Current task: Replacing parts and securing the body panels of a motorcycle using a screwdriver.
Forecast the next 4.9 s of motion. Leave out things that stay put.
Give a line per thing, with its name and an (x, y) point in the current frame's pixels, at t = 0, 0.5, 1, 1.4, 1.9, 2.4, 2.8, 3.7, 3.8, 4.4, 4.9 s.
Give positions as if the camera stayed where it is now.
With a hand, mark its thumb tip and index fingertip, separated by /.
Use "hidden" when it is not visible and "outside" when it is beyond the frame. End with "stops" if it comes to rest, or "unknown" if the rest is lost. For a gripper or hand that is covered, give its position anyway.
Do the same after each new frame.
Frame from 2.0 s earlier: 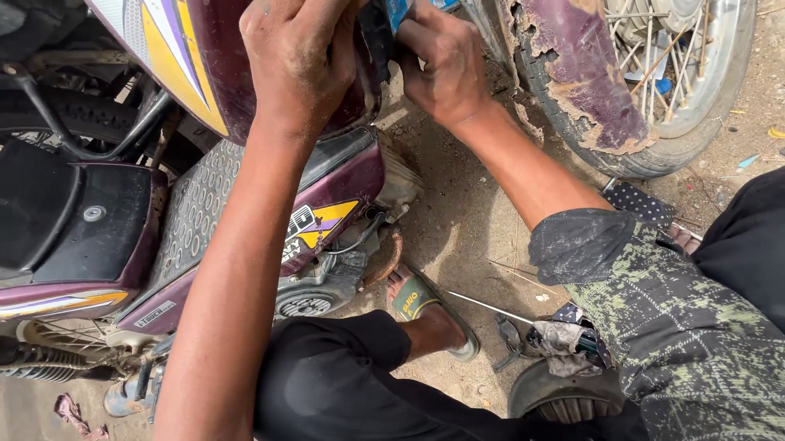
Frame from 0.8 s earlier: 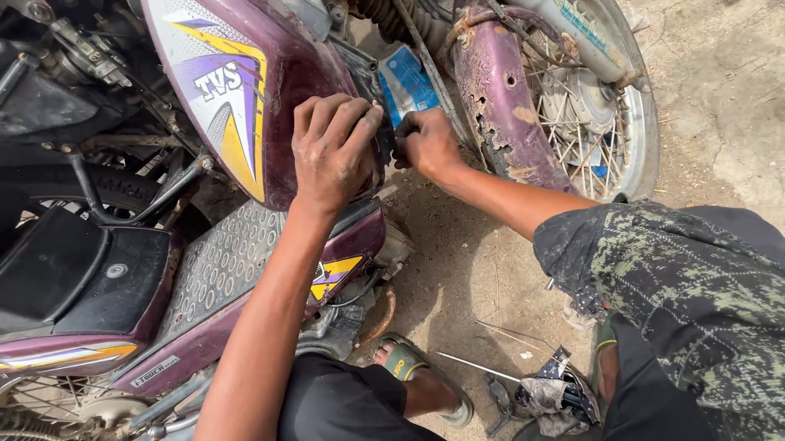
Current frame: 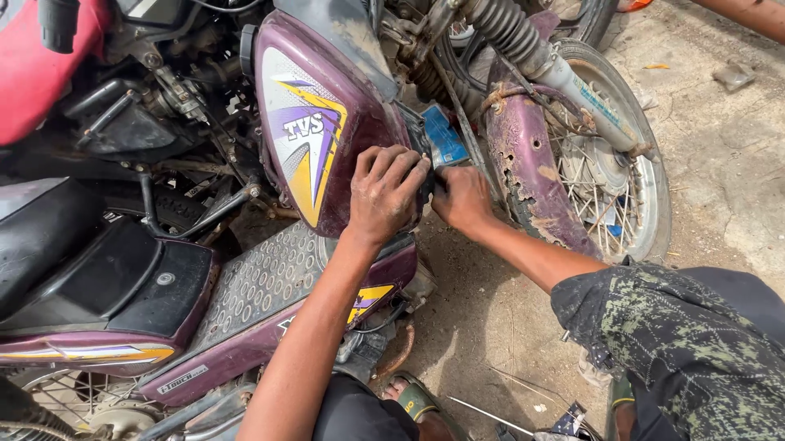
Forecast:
small metal screw: hidden hidden hidden hidden hidden hidden (448, 162) (424, 120) stops
left hand: (416, 175)/(426, 158) (422, 178)/(431, 162) (422, 179)/(431, 162) (424, 173)/(432, 163) (438, 214)/(448, 201) (445, 193)/(449, 183) (446, 162)/(447, 153) (405, 169)/(412, 150) (404, 169)/(412, 151) (405, 169)/(413, 153) (405, 172)/(415, 156)
right hand: (438, 185)/(438, 183) (443, 187)/(444, 179) (443, 182)/(444, 175) (437, 180)/(434, 182) (368, 305)/(358, 258) (403, 312)/(377, 280) (451, 171)/(449, 147) (427, 119)/(426, 116) (425, 119)/(425, 116) (422, 116)/(427, 116) (430, 116)/(430, 126)

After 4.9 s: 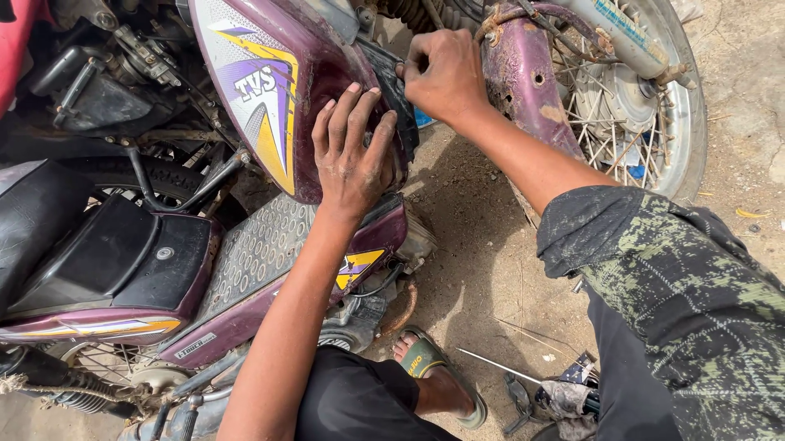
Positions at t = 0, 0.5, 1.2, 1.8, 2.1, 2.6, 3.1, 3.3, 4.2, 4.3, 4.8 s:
green-handled screwdriver: (535, 381) (535, 381) (535, 381) (535, 381) (535, 381) (535, 381) (512, 383) (513, 400) (561, 288) (595, 256) (489, 198)
left hand: (383, 133)/(391, 115) (381, 135)/(390, 115) (384, 136)/(392, 116) (384, 135)/(391, 116) (386, 138)/(394, 119) (474, 267)/(483, 256) (502, 384)/(502, 381) (504, 410)/(516, 398) (525, 275)/(539, 267) (526, 223)/(545, 215) (466, 187)/(442, 175)
right hand: (409, 64)/(410, 77) (405, 61)/(412, 68) (416, 57)/(419, 58) (405, 60)/(423, 79) (422, 59)/(419, 57) (408, 73)/(410, 89) (458, 131)/(467, 135) (459, 168)/(461, 155) (521, 172)/(498, 166) (526, 133)/(500, 122) (439, 173)/(439, 124)

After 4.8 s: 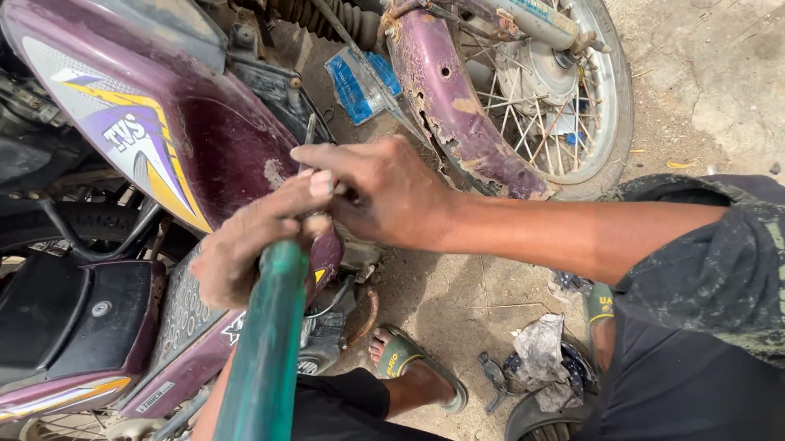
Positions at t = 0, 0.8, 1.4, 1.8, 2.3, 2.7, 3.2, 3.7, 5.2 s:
green-handled screwdriver: (287, 251) (296, 192) (297, 191) (290, 188) (275, 189) (268, 193) (311, 260) (361, 383) (327, 255)
small metal screw: (294, 82) (294, 82) (308, 84) (309, 91) (308, 91) (303, 93) (304, 95) (310, 105) (304, 95)
left hand: (324, 217)/(290, 213) (342, 198)/(313, 202) (345, 206)/(321, 198) (329, 198)/(322, 179) (335, 185)/(308, 179) (334, 197)/(318, 174) (356, 201)/(353, 188) (358, 256)/(353, 225) (392, 238)/(367, 224)
right hand: (320, 197)/(302, 152) (316, 200)/(292, 134) (315, 185)/(294, 129) (334, 177)/(291, 135) (313, 166)/(299, 145) (314, 169)/(283, 131) (360, 427)/(316, 408) (382, 433)/(352, 418) (379, 391)/(400, 378)

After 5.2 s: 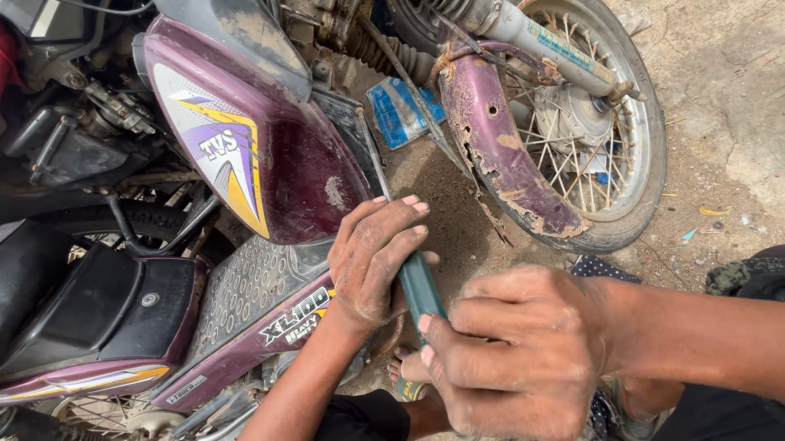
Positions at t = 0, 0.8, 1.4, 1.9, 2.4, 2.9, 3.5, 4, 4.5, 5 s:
green-handled screwdriver: (406, 251) (392, 239) (397, 260) (402, 254) (382, 252) (389, 243) (397, 248) (382, 256) (389, 242) (389, 235)
small metal screw: (359, 110) (365, 105) (358, 122) (336, 138) (335, 126) (346, 103) (335, 107) (348, 103) (346, 90) (359, 79)
left hand: (440, 246)/(422, 231) (431, 233)/(404, 220) (430, 236)/(414, 228) (421, 257)/(414, 228) (427, 250)/(413, 233) (439, 250)/(418, 232) (439, 250)/(418, 232) (433, 259)/(411, 240) (440, 242)/(409, 249) (455, 274)/(432, 248)
right hand: (433, 379)/(454, 368) (409, 356)/(417, 327) (410, 381)/(384, 351) (412, 395)/(412, 349) (399, 385)/(364, 349) (428, 380)/(376, 363) (426, 371)/(429, 331) (409, 379)/(363, 343) (443, 360)/(393, 330) (460, 329)/(472, 323)

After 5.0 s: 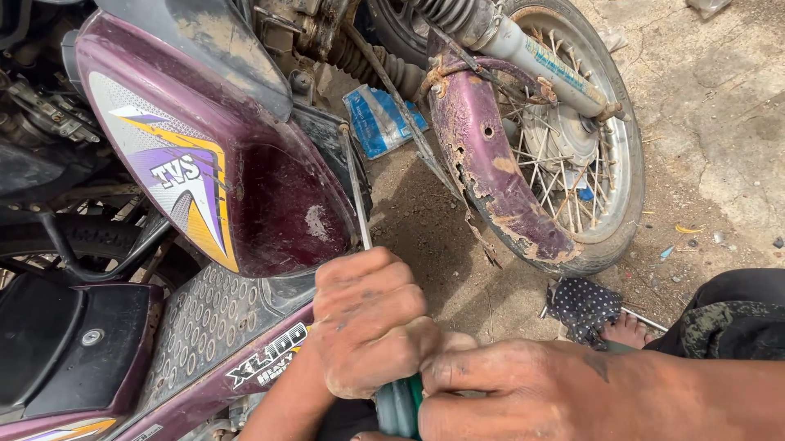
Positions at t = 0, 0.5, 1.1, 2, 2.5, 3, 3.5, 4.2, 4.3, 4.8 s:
green-handled screwdriver: (383, 312) (397, 325) (397, 338) (408, 349) (414, 327) (412, 336) (414, 331) (414, 306) (409, 308) (403, 317)
small metal screw: (343, 127) (341, 134) (345, 144) (336, 152) (340, 139) (345, 142) (343, 140) (343, 133) (337, 135) (343, 150)
left hand: (462, 362)/(436, 333) (442, 372)/(438, 339) (466, 360)/(440, 372) (467, 392)/(452, 378) (471, 417)/(462, 348) (478, 403)/(460, 374) (493, 370)/(460, 355) (510, 292)/(457, 331) (500, 281)/(447, 332) (446, 321)/(437, 295)
right hand: (471, 431)/(486, 428) (416, 421)/(420, 406) outside (458, 440)/(433, 428) (478, 421)/(471, 387) (458, 439)/outside (449, 432)/(484, 429) (444, 386)/(477, 408) (439, 395)/(467, 409) outside/(422, 428)

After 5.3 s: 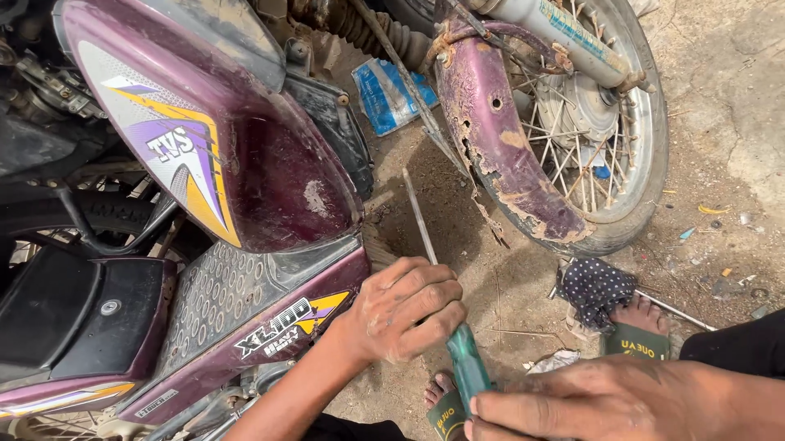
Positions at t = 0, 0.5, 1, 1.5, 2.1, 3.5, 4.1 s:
green-handled screwdriver: (454, 318) (440, 318) (439, 320) (439, 320) (435, 316) (398, 297) (399, 307)
left hand: (459, 324)/(463, 308) (446, 315)/(444, 299) (444, 314)/(445, 299) (444, 317)/(444, 298) (433, 304)/(431, 286) (406, 271)/(399, 248) (393, 254)/(389, 237)
right hand: outside/(488, 399) outside/(473, 400) outside/(466, 424) outside/(467, 424) (463, 348)/(424, 336) (418, 280)/(387, 296) (410, 303)/(405, 297)

